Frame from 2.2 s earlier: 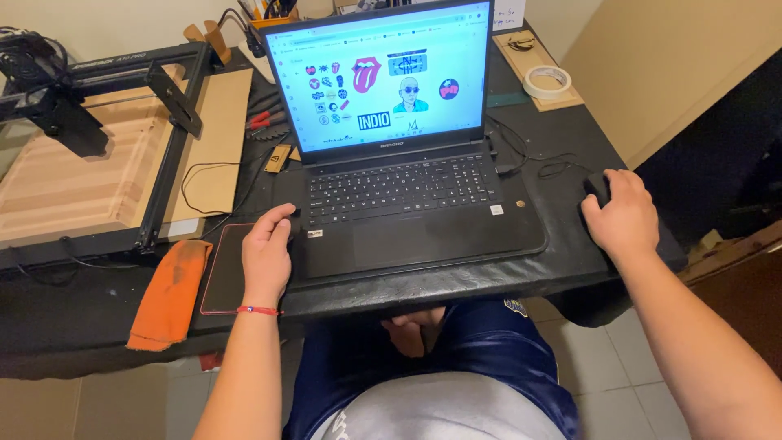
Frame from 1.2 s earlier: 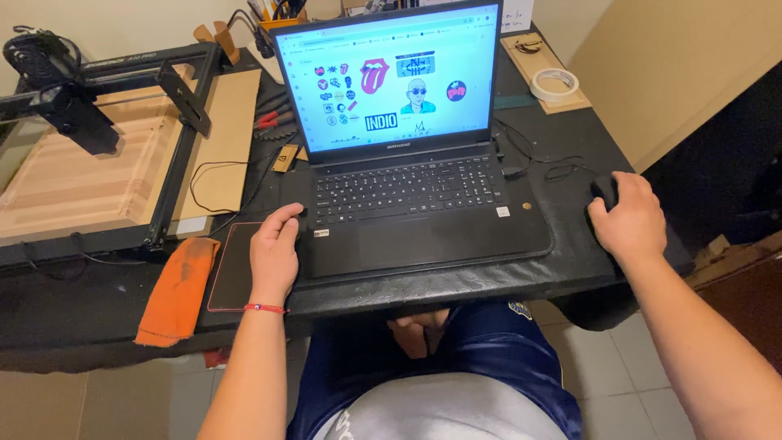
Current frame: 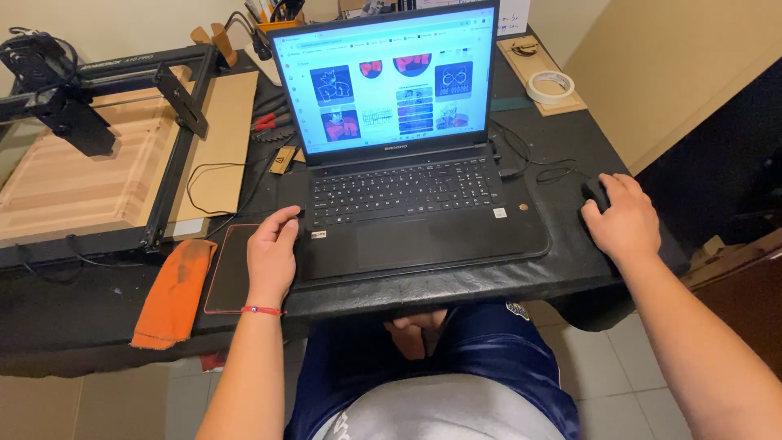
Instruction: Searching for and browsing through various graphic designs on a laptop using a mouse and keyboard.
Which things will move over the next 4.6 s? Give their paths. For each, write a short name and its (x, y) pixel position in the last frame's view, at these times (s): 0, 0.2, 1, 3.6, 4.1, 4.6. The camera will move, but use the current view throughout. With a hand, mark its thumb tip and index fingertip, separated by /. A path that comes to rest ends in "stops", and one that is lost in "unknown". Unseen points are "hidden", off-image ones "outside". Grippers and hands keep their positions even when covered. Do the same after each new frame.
left hand: (291, 223)/(300, 210) (291, 223)/(300, 210) (294, 223)/(301, 210) (319, 209)/(325, 195) (308, 214)/(314, 201) (313, 220)/(317, 207)

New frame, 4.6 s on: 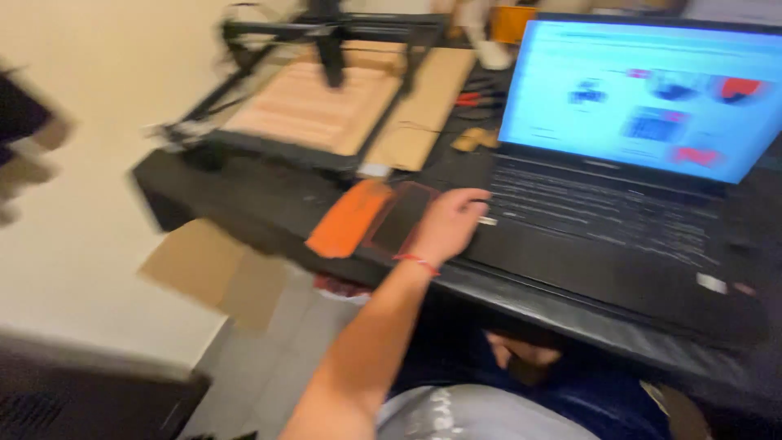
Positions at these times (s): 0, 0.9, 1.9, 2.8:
right hand: (751, 261)/(775, 241) outside outside outside

